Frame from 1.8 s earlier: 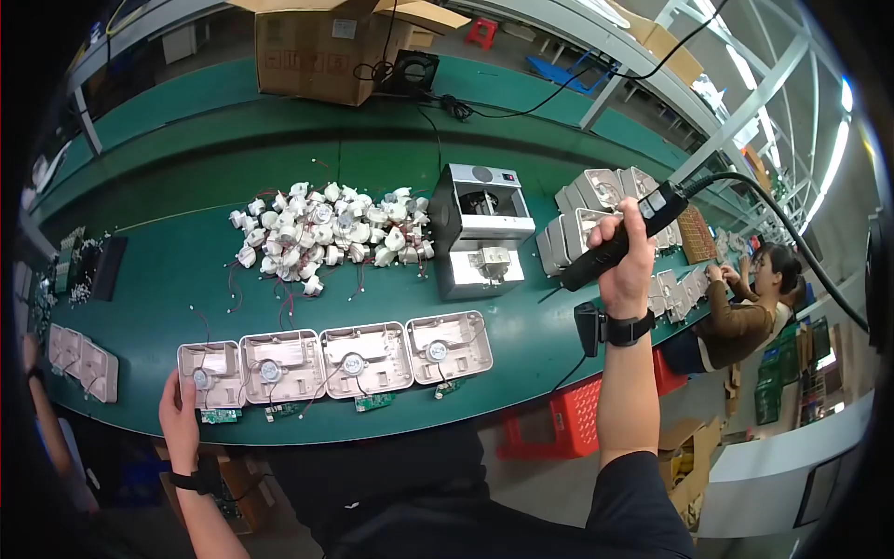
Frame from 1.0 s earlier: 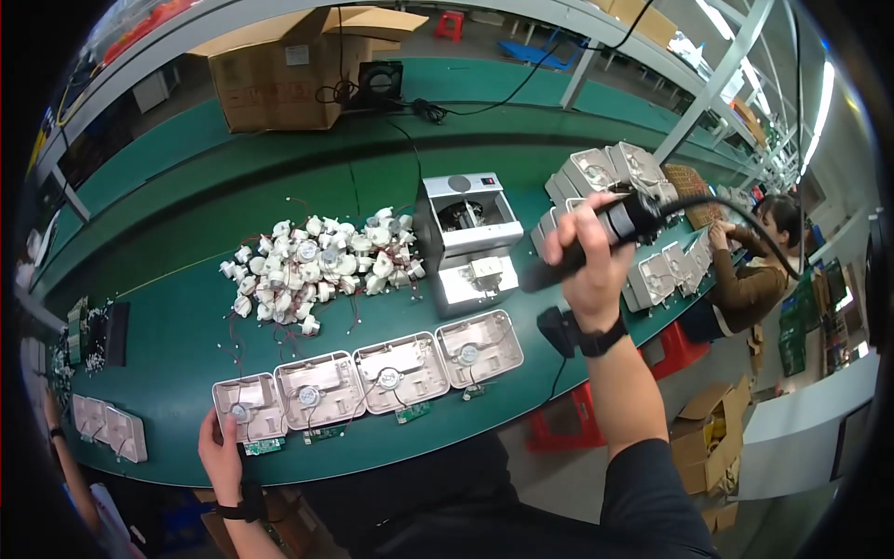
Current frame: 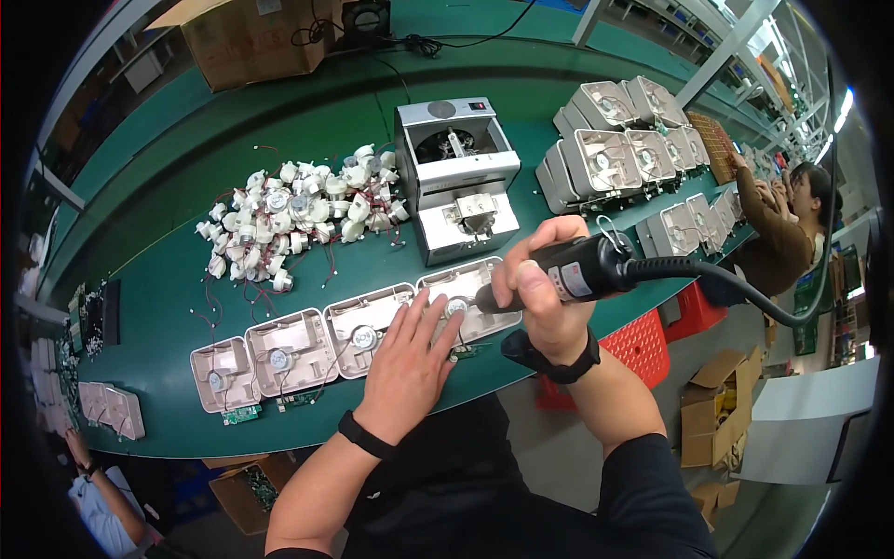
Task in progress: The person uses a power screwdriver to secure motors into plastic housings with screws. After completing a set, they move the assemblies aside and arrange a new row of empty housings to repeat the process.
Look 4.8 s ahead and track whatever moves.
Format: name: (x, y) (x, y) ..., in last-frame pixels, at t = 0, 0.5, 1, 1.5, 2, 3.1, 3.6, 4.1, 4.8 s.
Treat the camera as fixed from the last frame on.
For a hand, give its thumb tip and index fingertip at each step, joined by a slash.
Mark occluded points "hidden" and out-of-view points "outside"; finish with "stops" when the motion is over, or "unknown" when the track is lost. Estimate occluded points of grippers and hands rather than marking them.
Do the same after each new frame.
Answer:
black power screwdriver: (566, 274) (541, 263) (572, 192) (543, 253) (500, 276) (406, 288) (403, 298) (393, 299) (524, 262)
left hand: (450, 363)/(460, 314) (445, 351)/(460, 313) (454, 351)/(431, 274) (453, 348)/(429, 276) unknown
right hand: (517, 269)/(539, 238) (505, 253)/(526, 230) (548, 149)/(554, 136) (517, 231)/(528, 205) (453, 275)/(479, 243) (355, 294)/(380, 249) (354, 309)/(384, 262) (347, 309)/(356, 270) (490, 251)/(501, 217)

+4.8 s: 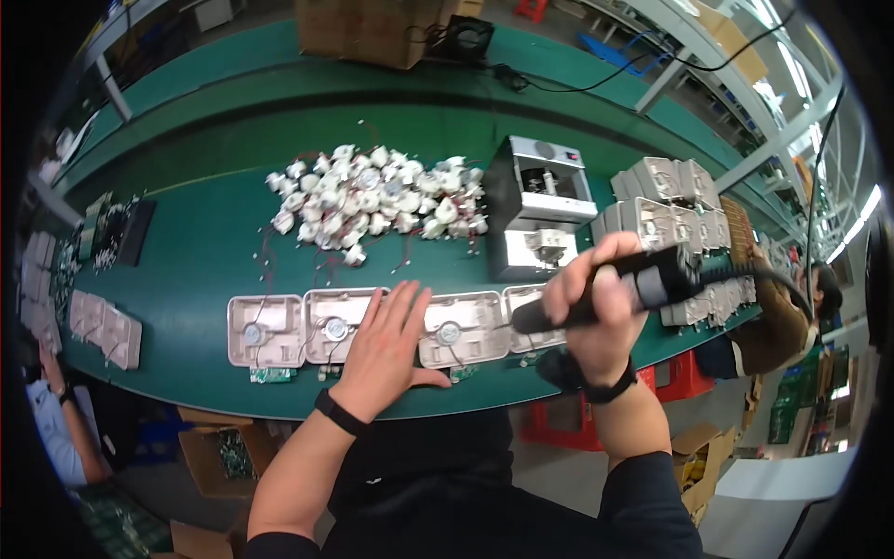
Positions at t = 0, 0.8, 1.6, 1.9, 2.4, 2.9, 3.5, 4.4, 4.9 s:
black power screwdriver: (615, 289) (488, 321) (627, 227) (629, 280) (627, 344) (611, 360) (423, 336) (648, 278) (585, 283)
plastic housing with motor: (265, 331) (265, 331) (265, 331) (265, 331) (265, 336) (284, 346) stops
plastic housing with motor: (342, 324) (342, 324) (344, 332) (368, 337) (374, 343) stops
left hand: (445, 365)/(427, 292) (442, 370)/(426, 295) (359, 378)/(365, 364) (385, 384)/(394, 369) (306, 376)/(295, 358) (322, 387)/(321, 380) (367, 397)/(361, 364) (356, 402)/(345, 364) (372, 390)/(342, 347)
right hand: (599, 275)/(601, 254) (435, 326)/(461, 292) (615, 202)/(622, 194) (635, 259)/(635, 239) (626, 349)/(627, 297) (624, 368)/(621, 306) (366, 345)/(395, 295) (634, 255)/(641, 238) (582, 254)/(582, 227)

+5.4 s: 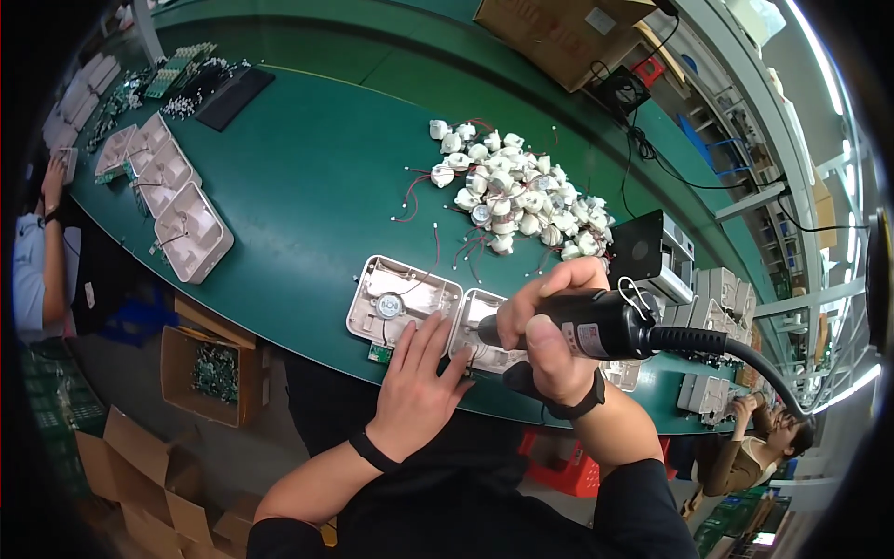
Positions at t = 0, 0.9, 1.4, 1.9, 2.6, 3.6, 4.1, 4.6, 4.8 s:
black power screwdriver: (576, 324) (707, 347) (710, 309) (638, 366) (579, 335) (715, 351) (564, 322) (550, 314) (525, 315)
plastic housing with motor: (404, 303) (404, 303) (379, 306) (476, 333) (481, 330) (484, 333) (482, 330) (481, 333) (471, 330)
left hand: (467, 384)/(469, 349) (385, 355)/(367, 295) (357, 305)/(344, 271) (459, 334)/(441, 292) (479, 334)/(455, 289) (478, 342)/(451, 286) stops
right hand: (523, 329)/(550, 285) (712, 334)/(720, 320) (716, 289)/(716, 289) (630, 373)/(640, 328) (540, 332)/(568, 301) (743, 337)/(734, 320) (516, 326)/(544, 285) (502, 313)/(531, 286) (491, 312)/(522, 289)

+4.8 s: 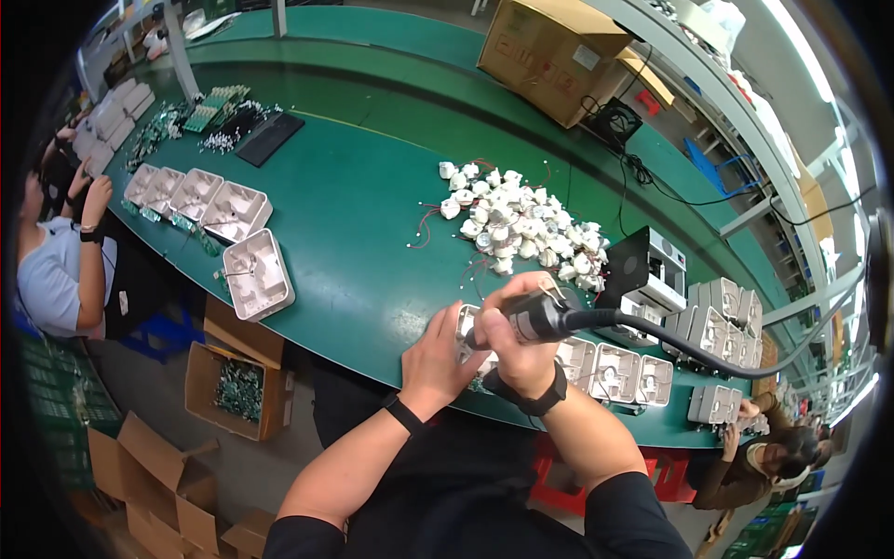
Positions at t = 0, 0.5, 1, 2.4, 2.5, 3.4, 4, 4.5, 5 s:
black power screwdriver: (520, 320) (512, 320) (703, 356) (686, 298) stops
plastic housing with motor: (478, 342) (470, 343) (493, 347) (506, 351) (501, 349) (636, 376) (670, 392) (680, 388) (680, 388)
plastic housing with motor: (566, 347) (566, 347) (566, 347) (565, 362) (563, 361) (676, 387) (703, 399) stops
left hand: (484, 353)/(460, 304) (477, 352)/(454, 304) (476, 355)/(454, 310) (422, 343)/(414, 317) (424, 345)/(417, 319) (550, 388)/(552, 369) (601, 409)/(601, 383) (628, 418)/(625, 387) (269, 287)/(240, 260)
right hand: (486, 313)/(513, 293) (471, 319)/(497, 295) (689, 340)/(703, 316) (517, 374)/(532, 379) (515, 367)/(525, 376) (636, 389)/(636, 398) (661, 401)/(660, 409) (674, 405)/(674, 414) (633, 410)/(632, 418)

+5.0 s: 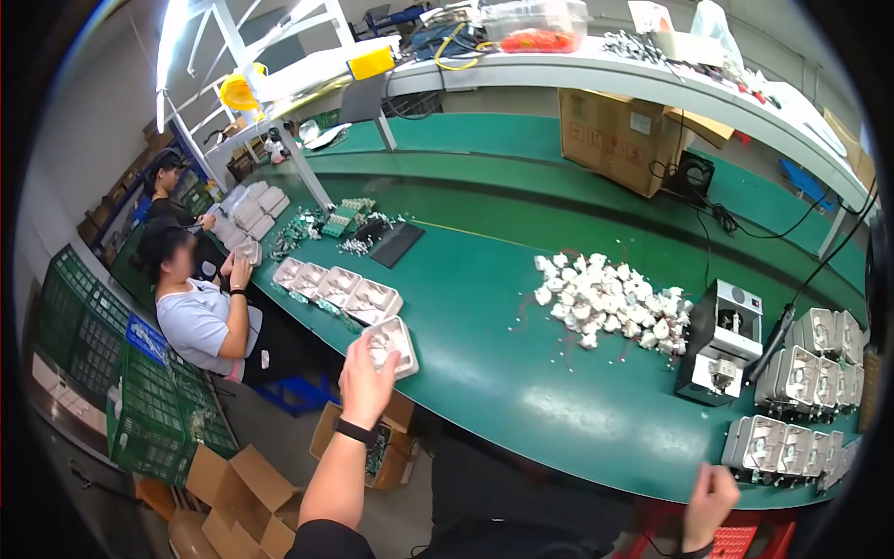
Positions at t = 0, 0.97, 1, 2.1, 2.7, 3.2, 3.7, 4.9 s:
empty plastic housing: (390, 348) (410, 332) (410, 332) (605, 405) (674, 437) (675, 428) stops
empty plastic housing: (372, 302) (372, 302) (372, 302) (536, 378) (621, 417) stops
empty plastic housing: (337, 288) (337, 288) (337, 288) (474, 353) (554, 394) stops
empty plastic housing: (309, 278) (302, 274) (305, 275) (419, 329) (485, 368) stops
handful of white wired motors: hidden hidden hidden hidden hidden hidden (546, 274) (539, 236)
left hand: (396, 357)/(375, 336) (330, 285)/(317, 273) (329, 287)/(319, 277) (442, 355)/(439, 340) (513, 402)/(507, 380) (531, 289)/(537, 265) (540, 280)/(552, 269) (541, 227)/(556, 220)
right hand: (708, 468)/(707, 477) (461, 415)/(470, 393) (456, 411)/(464, 387) (618, 447)/(628, 436) (680, 475)/(686, 458) (626, 442)/(636, 421) (623, 481)/(637, 463) (586, 334)/(597, 326)

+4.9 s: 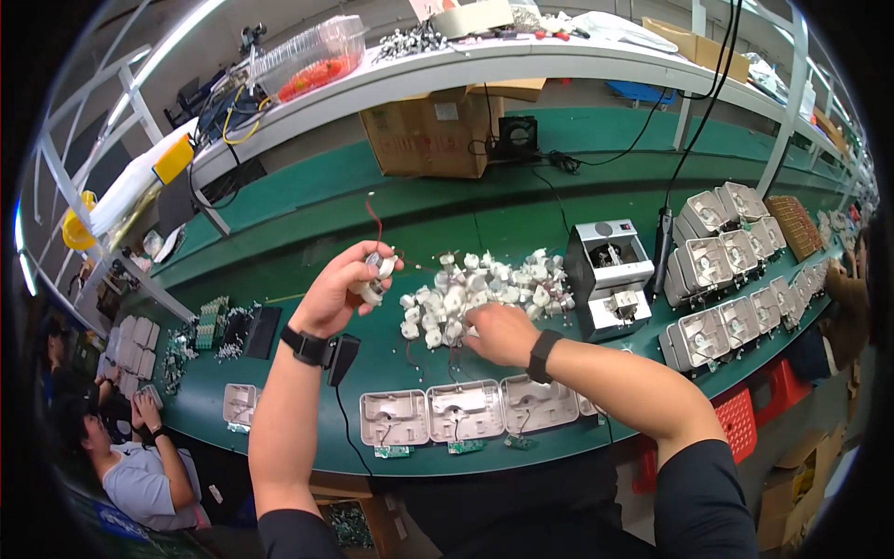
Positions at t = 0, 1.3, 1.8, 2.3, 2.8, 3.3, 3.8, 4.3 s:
handful of white wired motors: (374, 277) (346, 315) (333, 311) (318, 322) (433, 426) (487, 435) (481, 433) (494, 435)
small white wired motor: hidden hidden hidden hidden (510, 393) (517, 350) stops
left hand: (372, 268)/(385, 252) (338, 303)/(352, 295) (321, 283)/(345, 283) (301, 296)/(325, 294) (411, 406)/(431, 393) (476, 416)/(485, 411) (475, 420)/(482, 412) (480, 428)/(495, 417)
right hand: (470, 339)/(477, 326) (457, 263)/(447, 249) (452, 302)/(439, 283) (373, 363)/(372, 363) (453, 364)/(449, 369) (517, 423)/(498, 410) (528, 426)/(491, 409) (518, 424)/(511, 431)

